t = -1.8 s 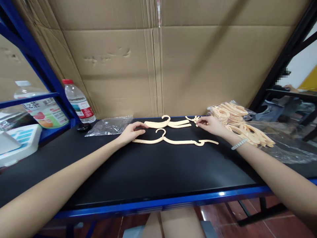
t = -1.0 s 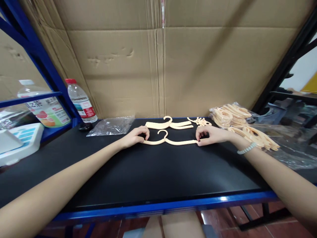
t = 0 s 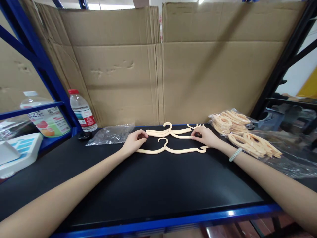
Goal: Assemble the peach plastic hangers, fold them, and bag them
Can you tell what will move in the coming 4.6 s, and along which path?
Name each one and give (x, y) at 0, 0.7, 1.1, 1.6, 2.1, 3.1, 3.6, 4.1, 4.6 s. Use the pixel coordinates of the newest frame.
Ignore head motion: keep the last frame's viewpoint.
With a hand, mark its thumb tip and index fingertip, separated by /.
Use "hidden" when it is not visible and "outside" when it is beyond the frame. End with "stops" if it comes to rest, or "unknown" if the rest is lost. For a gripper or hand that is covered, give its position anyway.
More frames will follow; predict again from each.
peach plastic hanger body: (169, 133) (171, 121) (167, 126) (165, 125) (165, 125) (166, 129) (166, 130) stops
small peach hanger end piece: hidden hidden hidden hidden (201, 129) (198, 121) (202, 126) (201, 129) (200, 131)
left hand: (146, 139)/(147, 138) (147, 136)/(148, 128) (147, 137)/(152, 136) (148, 137)/(150, 137) (148, 136)/(151, 136) (148, 138)/(150, 138) stops
right hand: (192, 137)/(192, 138) (192, 134)/(199, 134) (193, 132)/(194, 133) (203, 133)/(197, 132) (199, 133)/(197, 136) (198, 130)/(199, 117) (195, 134)/(196, 132) (194, 135)/(195, 136) (193, 137)/(196, 138)

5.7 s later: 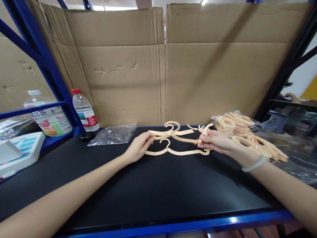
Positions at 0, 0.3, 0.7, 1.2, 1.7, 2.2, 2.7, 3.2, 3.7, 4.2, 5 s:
peach plastic hanger body: (171, 135) (172, 134) (171, 129) (165, 135) (163, 150) (168, 150) (169, 151) (169, 149) (171, 145) stops
small peach hanger end piece: (205, 132) (206, 130) (207, 127) (207, 127) (207, 143) (209, 151) (208, 151) hidden hidden hidden hidden
left hand: (152, 140)/(154, 140) (152, 140)/(154, 141) (156, 142)/(157, 140) (148, 145)/(145, 147) (142, 154)/(140, 155) (145, 157)/(144, 159) (145, 156)/(146, 156) (154, 155)/(155, 156) (156, 152)/(161, 150) (155, 153)/(160, 152) (149, 145)/(155, 143)
right hand: (197, 139)/(203, 139) (195, 138)/(202, 139) (195, 135)/(203, 136) (203, 127)/(200, 129) (207, 145)/(206, 144) (210, 154)/(212, 152) (203, 153)/(198, 146) (196, 157)/(194, 152) (195, 154)/(195, 150) (195, 152)/(196, 148) (195, 151)/(194, 147)

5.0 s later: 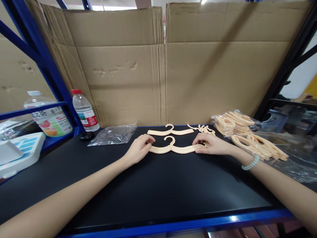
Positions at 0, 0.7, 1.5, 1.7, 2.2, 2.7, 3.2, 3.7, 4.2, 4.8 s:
peach plastic hanger body: (171, 132) (171, 132) (171, 132) (171, 132) (171, 132) (172, 128) (175, 118) (170, 129) (169, 129) (167, 128)
left hand: (149, 144)/(155, 143) (145, 144)/(150, 145) (146, 142)/(150, 144) (148, 141)/(151, 144) (148, 138)/(150, 141) (147, 138)/(146, 146) (148, 136)/(147, 125) (153, 139)/(156, 140) (151, 140)/(153, 142) (149, 139)/(152, 141)
right hand: (195, 150)/(194, 146) (208, 145)/(206, 142) (204, 133)/(202, 133) (197, 133)/(194, 133) (191, 132)/(190, 133) (193, 131)/(193, 132) (198, 128)/(199, 128) (196, 132)/(196, 130) (211, 129)/(208, 129) (207, 125)/(205, 127)

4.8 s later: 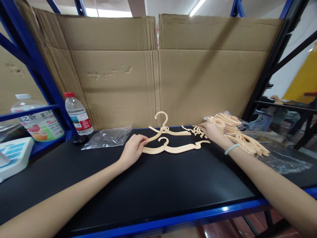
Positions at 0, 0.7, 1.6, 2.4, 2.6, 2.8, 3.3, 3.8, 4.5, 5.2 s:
peach plastic hanger body: (162, 130) (162, 131) (163, 132) (166, 135) (166, 134) (166, 132) (162, 131) (163, 137) (163, 147) (165, 147)
small peach hanger end piece: (202, 128) (197, 127) (197, 125) (195, 128) (196, 128) (196, 127) (196, 126) (199, 125) (199, 142) (199, 144)
left hand: (145, 141)/(147, 143) (144, 141)/(147, 143) (145, 141)/(148, 143) (146, 141)/(149, 144) (147, 142)/(149, 144) (146, 142)/(149, 144) (150, 144)/(150, 143) (145, 145)/(144, 146) (143, 155)/(141, 158) (144, 155)/(144, 157)
right hand: (200, 126)/(198, 128) (194, 126)/(195, 125) (191, 132)/(193, 133) (190, 137)/(194, 136) (189, 137)/(194, 136) (188, 137)/(194, 136) (188, 134)/(194, 134) (197, 126)/(196, 126) (200, 142)/(200, 142) (200, 146)/(200, 145)

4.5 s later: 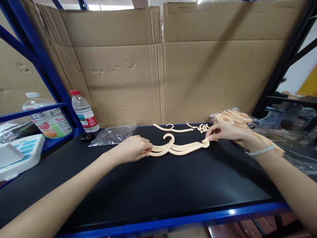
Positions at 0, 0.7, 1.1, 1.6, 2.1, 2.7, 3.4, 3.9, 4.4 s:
peach plastic hanger body: (171, 130) (171, 130) (171, 130) (171, 130) (171, 130) (171, 130) (178, 114) (168, 127) (168, 130)
left hand: (148, 152)/(147, 155) (150, 153)/(150, 154) (157, 155)/(157, 153) (157, 151)/(160, 152) (157, 151)/(162, 149) (158, 151)/(163, 147) (155, 144)/(159, 138) (153, 139)/(157, 132) (152, 141)/(156, 137)
right hand: (207, 140)/(208, 140) (207, 144)/(207, 143) (192, 154)/(187, 143) (190, 150)/(188, 144) (191, 140)/(188, 137) (192, 133)/(190, 133) (196, 128)/(197, 129) (190, 137)/(193, 138) (193, 135)/(193, 136)

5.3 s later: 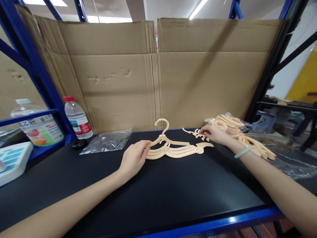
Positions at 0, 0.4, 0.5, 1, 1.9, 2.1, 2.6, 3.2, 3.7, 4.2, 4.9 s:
small peach hanger end piece: (204, 135) (204, 135) (203, 135) (202, 134) (195, 130) (195, 131) (193, 125) (194, 132) (192, 134) (191, 134) (193, 129)
right hand: (206, 134)/(200, 135) (208, 134)/(199, 136) (208, 134)/(199, 136) (204, 138)/(200, 140) (196, 126)/(195, 125) (195, 128)/(192, 129) (190, 137)/(192, 133) (189, 138)/(192, 139) (189, 142)/(191, 141) (188, 142)/(191, 142) (190, 144)/(194, 140)

